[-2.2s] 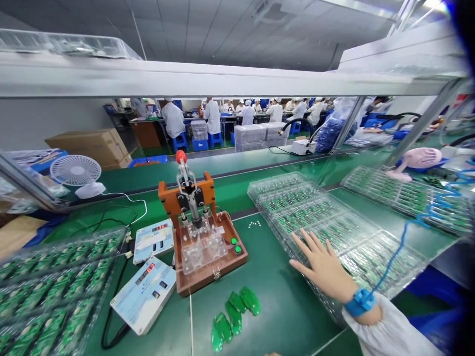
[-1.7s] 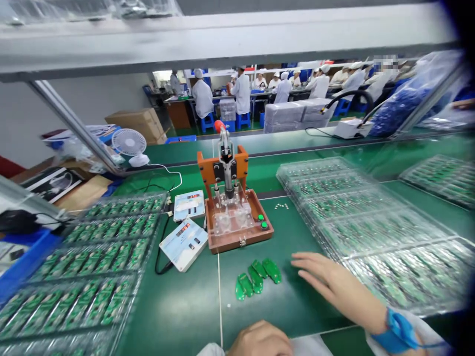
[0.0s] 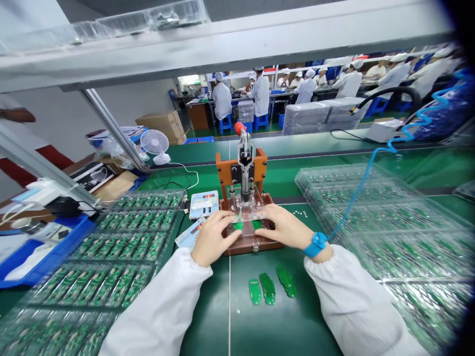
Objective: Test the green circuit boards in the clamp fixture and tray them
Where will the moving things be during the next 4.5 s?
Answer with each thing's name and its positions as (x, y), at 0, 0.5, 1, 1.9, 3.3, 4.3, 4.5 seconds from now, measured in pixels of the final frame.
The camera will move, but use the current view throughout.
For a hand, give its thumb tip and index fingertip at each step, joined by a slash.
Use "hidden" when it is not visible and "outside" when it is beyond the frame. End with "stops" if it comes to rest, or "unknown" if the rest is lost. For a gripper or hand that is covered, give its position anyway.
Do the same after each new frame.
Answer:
red-handled clamp lever: (240, 129) (240, 129) (240, 129) (240, 129) (248, 184) (252, 192) (252, 192)
left hand: (239, 229)/(239, 222) (239, 230)/(241, 225) (234, 237)/(236, 228) (268, 280)/(271, 266) (268, 279)/(271, 266) (231, 251)/(224, 221) (232, 252)/(224, 221)
right hand: (256, 231)/(250, 217) (255, 231)/(251, 220) (256, 230)/(253, 223) (256, 125)/(253, 119) (250, 206)/(240, 188) (291, 234)/(280, 218) (289, 233)/(280, 218)

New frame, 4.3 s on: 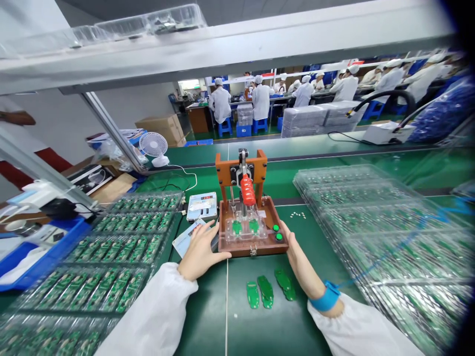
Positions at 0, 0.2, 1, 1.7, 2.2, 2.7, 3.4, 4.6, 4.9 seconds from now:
left hand: (228, 254)/(222, 222) (229, 254)/(221, 223) (196, 267)/(192, 228) (197, 262)/(193, 224) (207, 206)/(201, 194) (205, 200)/(201, 193) (219, 249)/(215, 224) (219, 263)/(211, 238) (203, 242)/(199, 219)

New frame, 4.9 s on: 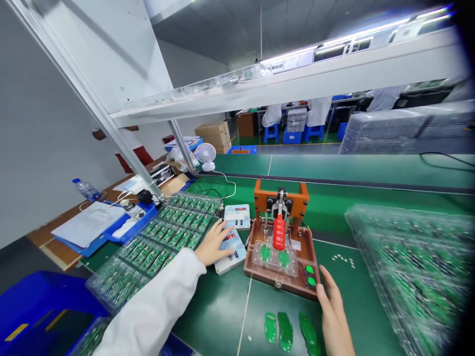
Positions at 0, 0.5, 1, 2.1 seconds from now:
left hand: (232, 252)/(232, 229) (239, 256)/(241, 222) (239, 256)/(241, 222) (231, 258)/(236, 223)
right hand: (318, 282)/(320, 266) (334, 286)/(334, 268) (332, 279)/(334, 267) (322, 277)/(318, 266)

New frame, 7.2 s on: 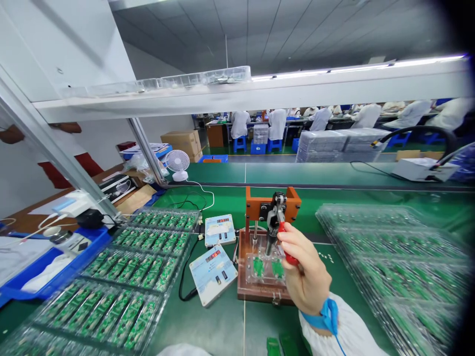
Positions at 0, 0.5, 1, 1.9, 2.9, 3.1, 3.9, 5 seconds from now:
green circuit board: (258, 266) (258, 266) (258, 266) (272, 302) outside outside outside outside
green circuit board: (278, 268) (278, 268) (278, 268) (289, 299) outside outside outside outside
green circuit board: (273, 347) (273, 347) (273, 347) (273, 347) (273, 347) (273, 347) (273, 347) (286, 353)
green circuit board: (288, 345) (288, 345) (288, 345) (288, 345) (288, 345) (288, 345) (288, 345) (293, 355)
red-handled clamp lever: (288, 245) (283, 163) (276, 168) stops
right hand: (284, 259)/(282, 244) (278, 143)/(271, 155) (310, 232)/(309, 220) (286, 294)/(280, 290) outside outside outside outside/(287, 351)

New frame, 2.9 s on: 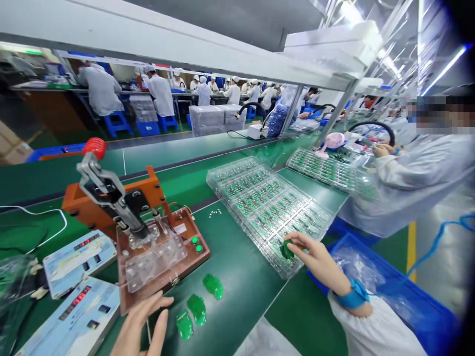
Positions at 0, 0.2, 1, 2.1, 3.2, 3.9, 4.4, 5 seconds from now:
green circuit board: (286, 250) (287, 255) (279, 250) (274, 254) (274, 254) hidden hidden hidden
green circuit board: (289, 248) (290, 254) (285, 256) (283, 265) (283, 265) hidden hidden hidden
green circuit board: (185, 325) (185, 325) (185, 325) (180, 334) (138, 275) (130, 279) stops
green circuit board: (197, 309) (197, 309) (197, 309) (194, 317) (161, 261) (145, 270) stops
red-handled clamp lever: (94, 149) (94, 149) (94, 149) (94, 149) (94, 149) (100, 151) (14, 229) (110, 249)
right hand: (288, 242)/(285, 241) (286, 248)/(282, 248) (273, 243)/(279, 247) (201, 333)/(190, 318) (169, 271)/(164, 260) (78, 128)/(92, 148) (1, 228)/outside (125, 268)/(64, 275)

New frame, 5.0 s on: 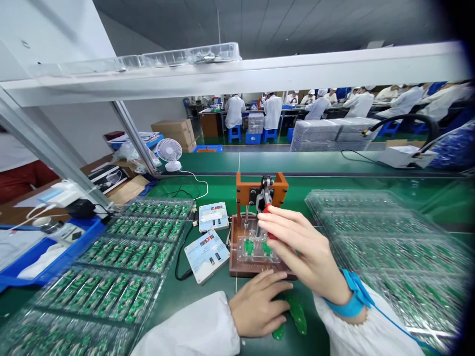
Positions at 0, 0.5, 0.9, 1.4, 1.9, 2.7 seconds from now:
left hand: (288, 322)/(290, 310) (284, 309)/(285, 306) (223, 256)/(223, 245) (222, 261)/(218, 223) (221, 260)/(218, 222) (214, 267)/(212, 224)

